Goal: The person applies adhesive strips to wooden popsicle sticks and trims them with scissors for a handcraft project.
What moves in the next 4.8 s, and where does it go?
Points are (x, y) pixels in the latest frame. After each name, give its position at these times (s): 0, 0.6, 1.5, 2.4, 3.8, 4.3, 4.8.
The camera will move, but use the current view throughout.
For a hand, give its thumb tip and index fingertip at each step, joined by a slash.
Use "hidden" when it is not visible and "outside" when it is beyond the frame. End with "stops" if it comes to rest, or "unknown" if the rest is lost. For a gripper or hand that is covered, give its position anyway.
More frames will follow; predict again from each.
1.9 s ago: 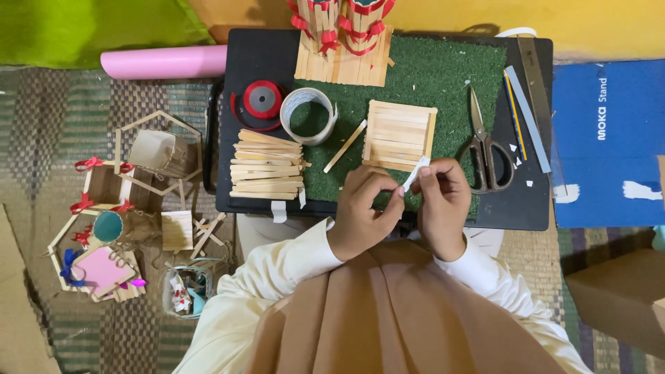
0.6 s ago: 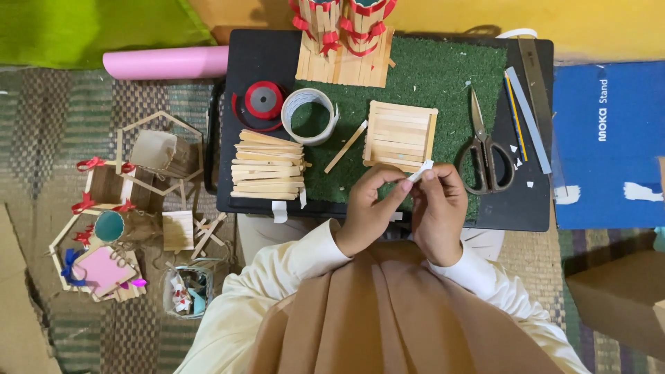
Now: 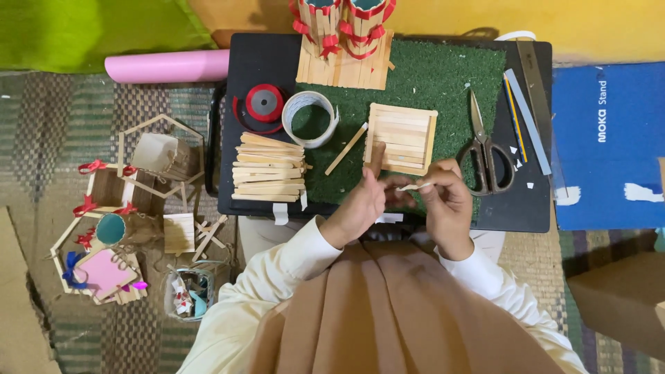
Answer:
white adhesive tape strip: (412, 187) (407, 185) (409, 183) (532, 187) (527, 180) (528, 175) (524, 181)
left hand: (364, 167)/(386, 142) (396, 184)/(394, 172) (398, 189)/(402, 185) (296, 184)/(295, 168) (295, 189)/(297, 177) (302, 197)/(304, 188) (301, 204)/(302, 195)
right hand: (424, 182)/(418, 184) (425, 183)/(413, 182) (422, 181)/(420, 179) (545, 181)/(564, 169) (532, 184)/(545, 172) (529, 185)/(538, 163) (539, 184)/(538, 176)

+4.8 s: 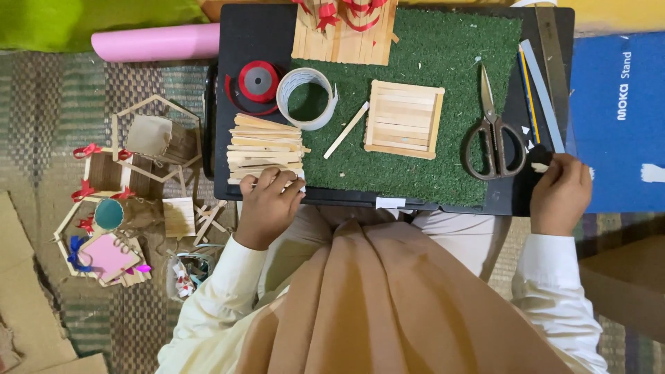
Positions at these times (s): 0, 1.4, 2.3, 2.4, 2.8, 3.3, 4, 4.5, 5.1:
white adhesive tape strip: (302, 189) hidden hidden (299, 191) (355, 192) (400, 178) (413, 177) (416, 178) (393, 168)
left hand: (301, 192)/(301, 183) (295, 190)/(304, 180) (290, 178)/(295, 185) (287, 178)/(296, 189) (348, 187)/(357, 199) (356, 178)/(372, 158) (396, 186)/(397, 190) (387, 189)/(390, 163) (391, 176)/(385, 175)
right hand: (556, 170)/(556, 161) (509, 175)/(506, 162) (330, 181)/(315, 179) (333, 181)/(313, 178) (375, 170)/(365, 181) (414, 172)/(415, 177) (429, 166)/(428, 177) (433, 169)/(433, 177) (489, 154)/(523, 144)

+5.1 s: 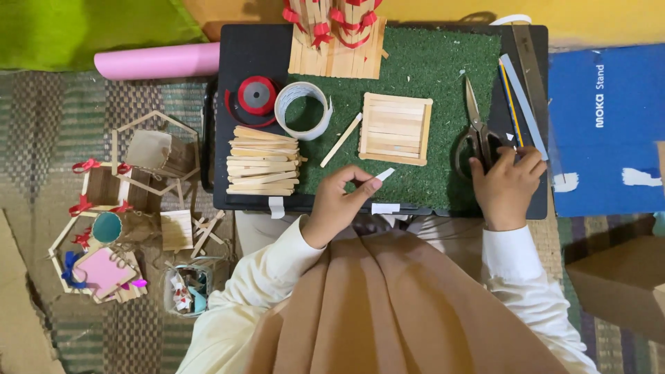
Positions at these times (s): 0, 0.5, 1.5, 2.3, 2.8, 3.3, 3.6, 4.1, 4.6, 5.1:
scissors with dark handles: (477, 132) (497, 138) (415, 207) (452, 173) (441, 154) (452, 154) (451, 190) (412, 204) (410, 202) (423, 196)
white adhesive tape strip: (383, 176) (378, 154) (392, 162) (405, 184) (399, 185) (407, 176) (374, 140) (385, 154) (383, 156) (363, 142)
left hand: (383, 183)/(376, 183) (371, 162)/(373, 159) (390, 166)/(389, 169) (401, 182)/(401, 183) (404, 196)/(398, 165) (393, 175)/(398, 174) (364, 145)/(367, 147) (378, 161)/(377, 165) (377, 161)/(377, 167) (356, 147)/(366, 141)
right hand: (473, 162)/(502, 152) (492, 173)/(501, 151) (432, 256)/(408, 214) (417, 194)/(419, 186) (406, 184)/(409, 182) (414, 176)/(431, 152) (443, 242)/(443, 199) (418, 254)/(405, 213) (415, 254)/(410, 215) (412, 246)/(430, 203)

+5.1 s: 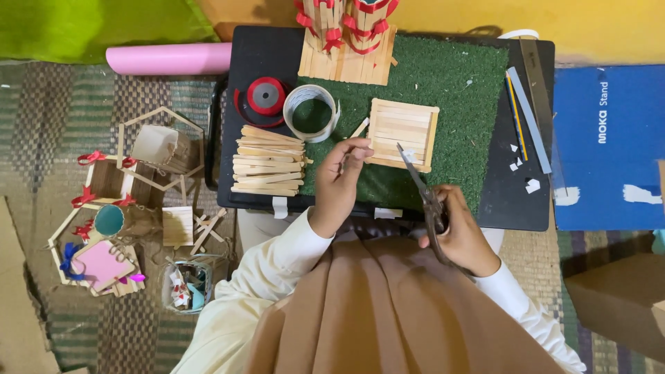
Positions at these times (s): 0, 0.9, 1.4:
scissors with dark handles: (427, 201) (418, 216) (418, 215)
white adhesive tape strip: (370, 145) (381, 154) (401, 143)
left hand: (362, 149)/(373, 144) (372, 179)/(384, 169) (399, 183)/(404, 141)

